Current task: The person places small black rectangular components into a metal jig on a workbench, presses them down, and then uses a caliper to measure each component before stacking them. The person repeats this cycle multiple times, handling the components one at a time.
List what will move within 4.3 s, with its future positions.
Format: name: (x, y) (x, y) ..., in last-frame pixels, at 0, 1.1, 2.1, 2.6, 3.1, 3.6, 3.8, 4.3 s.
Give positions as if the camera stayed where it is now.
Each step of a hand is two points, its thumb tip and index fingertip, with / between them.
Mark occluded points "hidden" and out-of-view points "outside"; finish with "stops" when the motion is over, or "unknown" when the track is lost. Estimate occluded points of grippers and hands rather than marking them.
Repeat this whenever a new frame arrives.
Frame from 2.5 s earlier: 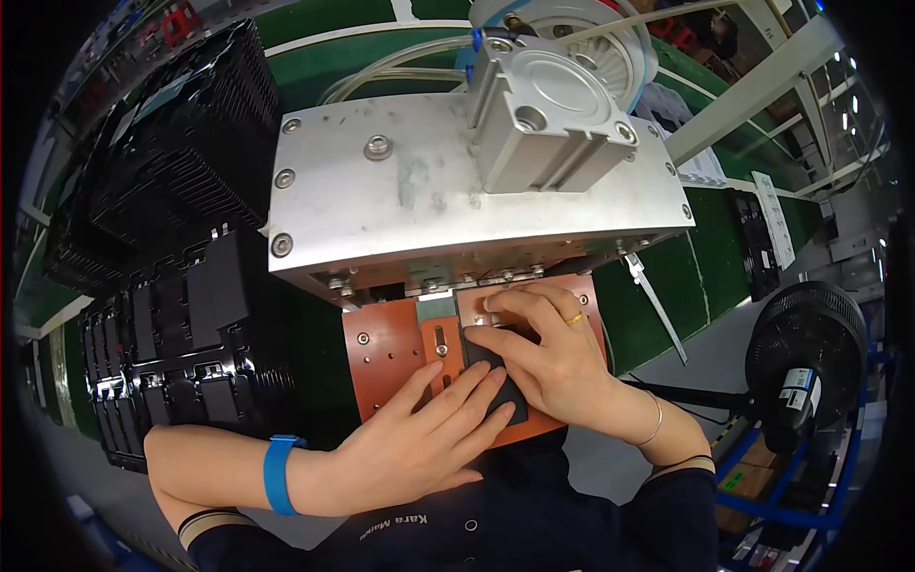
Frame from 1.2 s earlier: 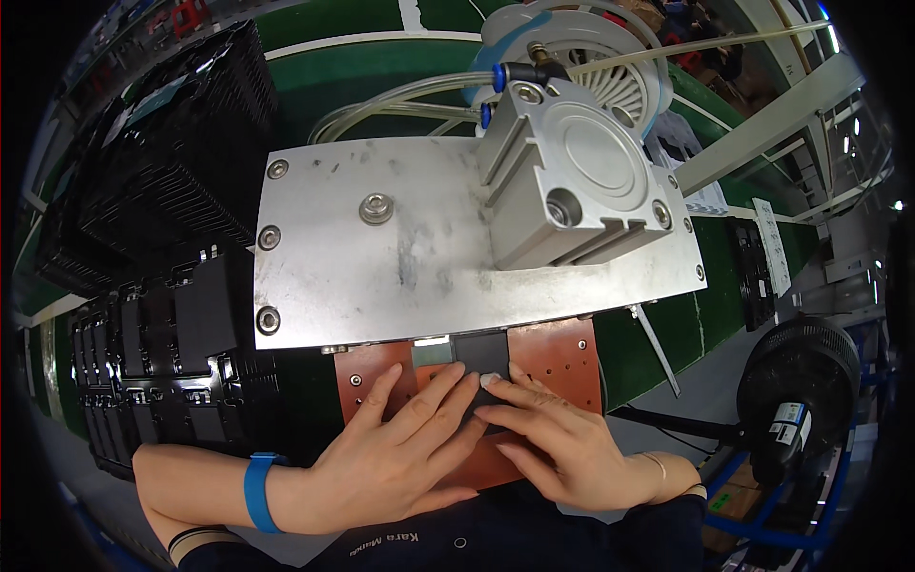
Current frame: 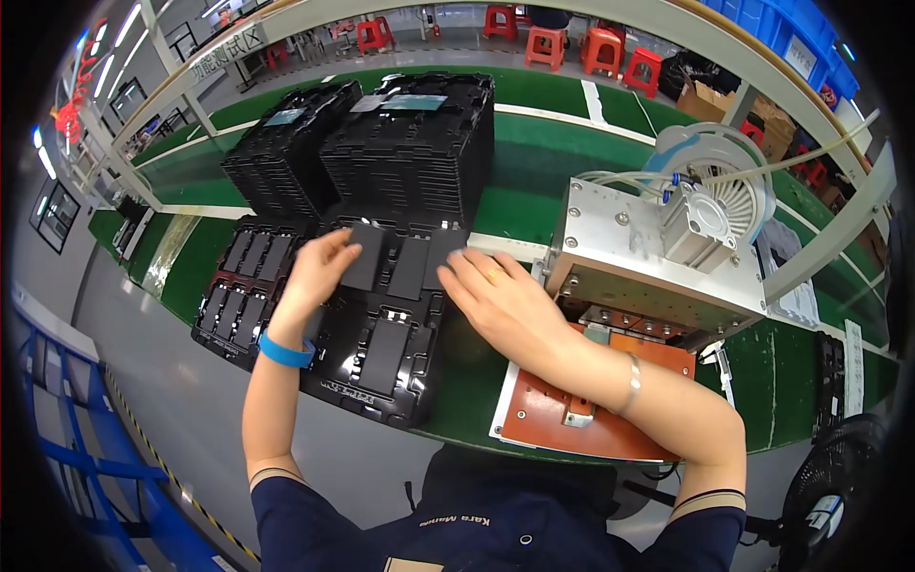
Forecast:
black rectangular battery cell: (445, 257) (615, 396) (614, 401) (611, 400) (615, 376) (613, 390) (611, 395) (618, 379)
left hand: (359, 249)/(358, 229) (546, 454)/(593, 413) (554, 481)/(603, 437) (554, 485)/(602, 429) (567, 468)/(602, 399) (570, 472)/(599, 409) (569, 472)/(597, 410) (570, 457)/(605, 402)
right hand: (475, 307)/(452, 269) (639, 404)/(629, 381) (631, 391)/(622, 362) (613, 437)/(628, 400) (607, 425)/(623, 394) (607, 430)/(623, 401) (604, 434)/(620, 403) (651, 418)/(658, 376)

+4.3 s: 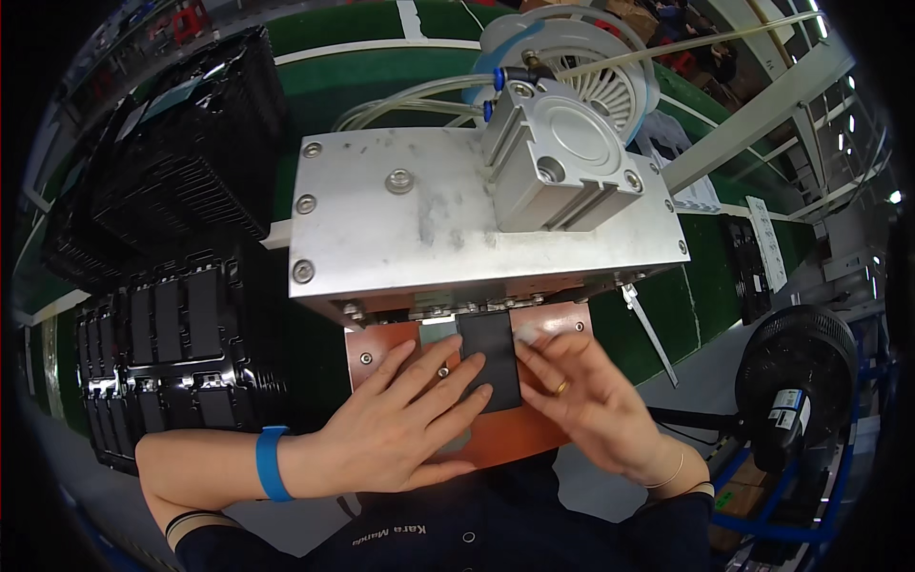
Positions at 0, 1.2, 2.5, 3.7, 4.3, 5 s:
black rectangular battery cell: (489, 360) (185, 417) stops
black rectangular battery cell: (216, 409) (231, 426) (323, 448) (490, 395) stops
black rectangular battery cell: (152, 412) (165, 416) (160, 418) (222, 289) stops
left hand: (467, 469)/(481, 395) (167, 421)/(147, 406) (173, 423)/(152, 440) (455, 503)/(486, 434) stops
right hand: (546, 407)/(538, 353) (251, 399)/(230, 387) (357, 423)/(316, 419) (500, 366)/(487, 339) (503, 366)/(492, 340) (500, 373)/(486, 338)

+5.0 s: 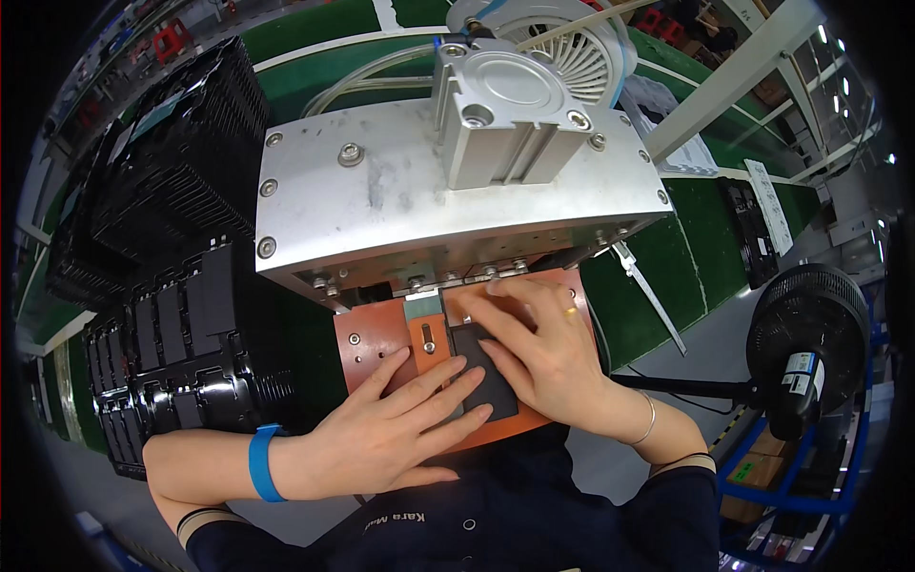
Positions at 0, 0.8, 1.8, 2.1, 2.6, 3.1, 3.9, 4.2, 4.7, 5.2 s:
black rectangular battery cell: (483, 372) (475, 336) (482, 336) (459, 370) (158, 415) (174, 417) (163, 416) stops
black rectangular battery cell: (217, 290) (217, 290) (217, 290) (217, 290) (220, 288) (234, 284) (485, 366) (485, 374) (484, 370) (482, 364)
left hand: (453, 480)/(482, 417) (457, 469)/(467, 379) (454, 453)/(467, 390) (448, 397)/(445, 366) (154, 416)/(130, 392) (174, 433)/(172, 411) (463, 469)/(488, 408) (470, 476)/(496, 403) (469, 475)/(494, 406) (466, 479)/(481, 391)
right hand: (494, 348)/(475, 312) (490, 397)/(488, 357) (514, 351)/(522, 310) (486, 386)/(504, 358) (271, 305)/(226, 286) (256, 305)/(224, 283) (504, 334)/(488, 317) (498, 341)/(477, 315) (498, 344)/(467, 323) (503, 425)/(497, 380)

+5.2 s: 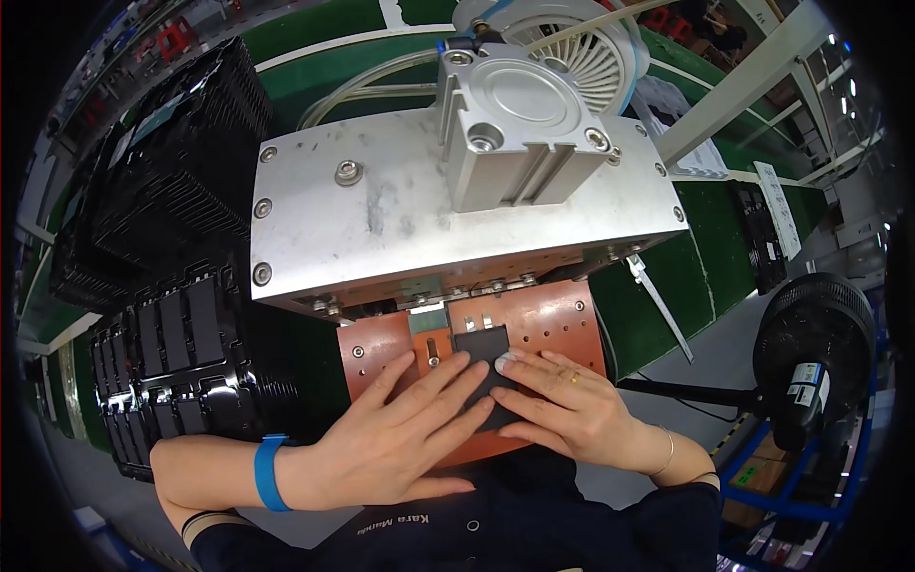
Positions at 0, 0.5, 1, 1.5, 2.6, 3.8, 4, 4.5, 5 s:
black rectangular battery cell: (488, 376) (484, 349) (489, 375) (487, 352) (416, 384) (388, 363) stops
digital caliper: (648, 285) (648, 285) (648, 285) (648, 285) (645, 276) (549, 345) (546, 344) (543, 337) (547, 365)
left hand: (469, 489)/(486, 402) (471, 466)/(479, 374) (471, 468)/(481, 388) (471, 460)/(483, 385) (439, 401)/(453, 396) (410, 370)/(411, 357) stops
right hand: (507, 435)/(502, 391) (502, 409)/(499, 365) (506, 412)/(507, 374) (531, 408)/(517, 355) (632, 292)/(646, 258) (562, 375)/(588, 330) (559, 374)/(585, 329) (556, 368)/(583, 322) (558, 386)/(585, 348)

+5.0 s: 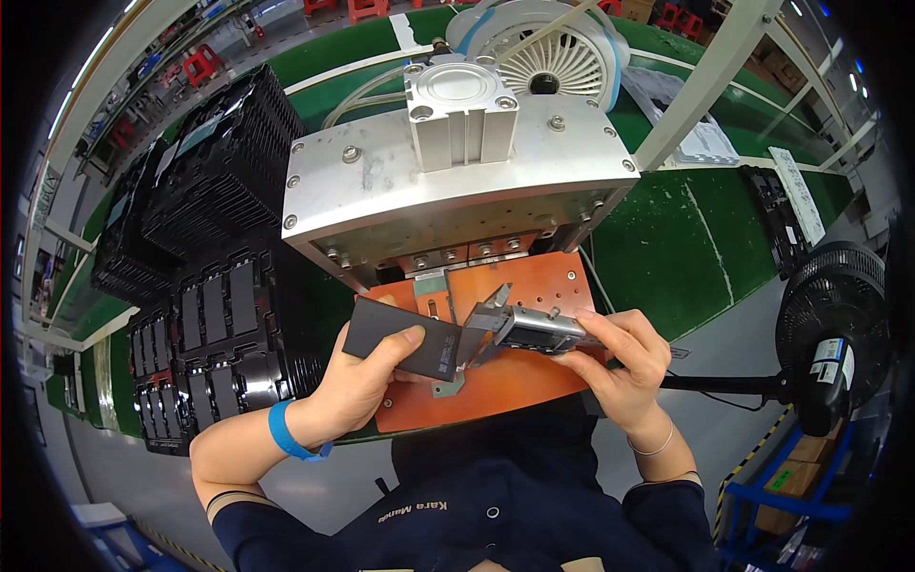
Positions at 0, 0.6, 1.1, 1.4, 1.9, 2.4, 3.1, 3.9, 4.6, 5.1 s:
black rectangular battery cell: (213, 307) (213, 307) (213, 307) (213, 307) (213, 307) (199, 300) (149, 346) stops
black rectangular battery cell: (224, 392) (224, 392) (224, 392) (224, 392) (224, 392) (215, 394) (160, 414) stops
black rectangular battery cell: (200, 399) (200, 399) (200, 399) (200, 399) (200, 399) (180, 398) (144, 415) stops
black rectangular battery cell: (402, 339) (402, 337) (243, 351) (285, 381) (282, 376) (264, 381) (179, 408) (172, 411) stops
digital caliper: (543, 330) (537, 321) (694, 256) (668, 251) (654, 243) (653, 238) (653, 239) (655, 239) (641, 261) (641, 261)
black plastic tray: (226, 350) (226, 350) (226, 350) (226, 350) (238, 341) (222, 333) (165, 370) (169, 367) (153, 378) (153, 378)
left hand: (414, 328)/(424, 323) (418, 324)/(430, 319) (235, 374)/(229, 348) (294, 426)/(273, 388) (203, 407)/(192, 404) (167, 407)/(164, 384) (141, 420)/(139, 415) (148, 416)/(148, 413) (215, 307)/(191, 312) (214, 301)/(193, 312)
right hand: (557, 353)/(575, 310) (554, 349)/(574, 301) (695, 281)/(713, 256) (666, 262)/(679, 249) (654, 256)/(666, 242) (662, 254)/(672, 234) (664, 252)/(672, 235) (671, 253)/(679, 239) (266, 272)/(265, 268) (257, 268)/(264, 262)

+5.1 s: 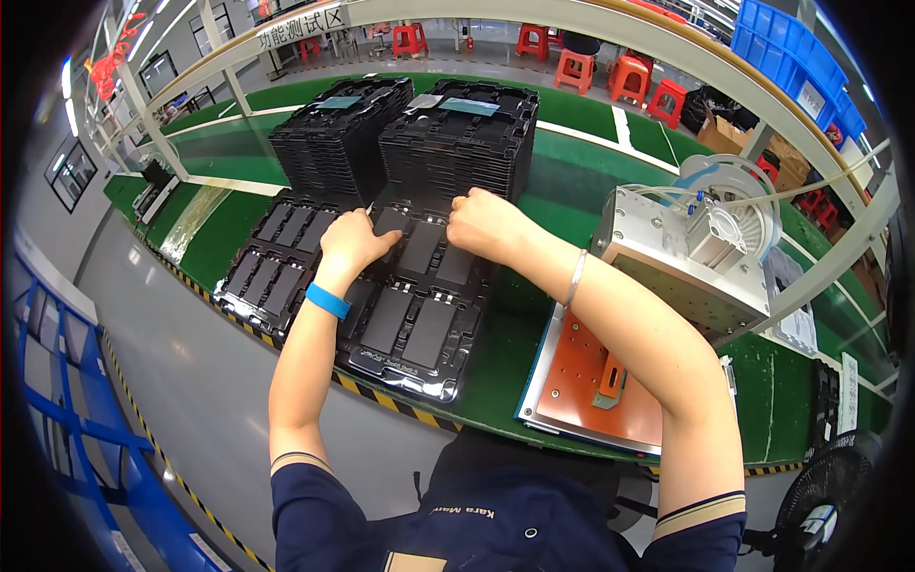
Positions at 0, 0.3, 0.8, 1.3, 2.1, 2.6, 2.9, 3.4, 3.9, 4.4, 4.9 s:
black rectangular battery cell: (457, 260) (453, 265) (453, 270) (611, 402) (595, 433) (590, 433) (586, 428) (592, 414) (592, 427) (595, 417) (588, 406)
black rectangular battery cell: (387, 233) (386, 235) (418, 247) (435, 260) (477, 292) stops
left hand: (398, 236)/(365, 230) (398, 230)/(371, 236) (420, 244)/(409, 252) (510, 293)/(487, 288) (571, 474)/(617, 430) (569, 470)/(616, 430) (571, 471)/(617, 425) (581, 455)/(616, 400) (586, 452)/(616, 403) (584, 449)/(615, 403) (608, 372)/(597, 371)
right hand: (464, 239)/(472, 238) (460, 247)/(467, 245) (492, 275)/(486, 263) (654, 409)/(650, 384) (649, 379)/(645, 347) (643, 385)/(636, 355) (641, 401)/(649, 370) (624, 418)/(637, 387) (624, 420)/(637, 391) (669, 392)/(674, 359) (624, 389)/(639, 376)

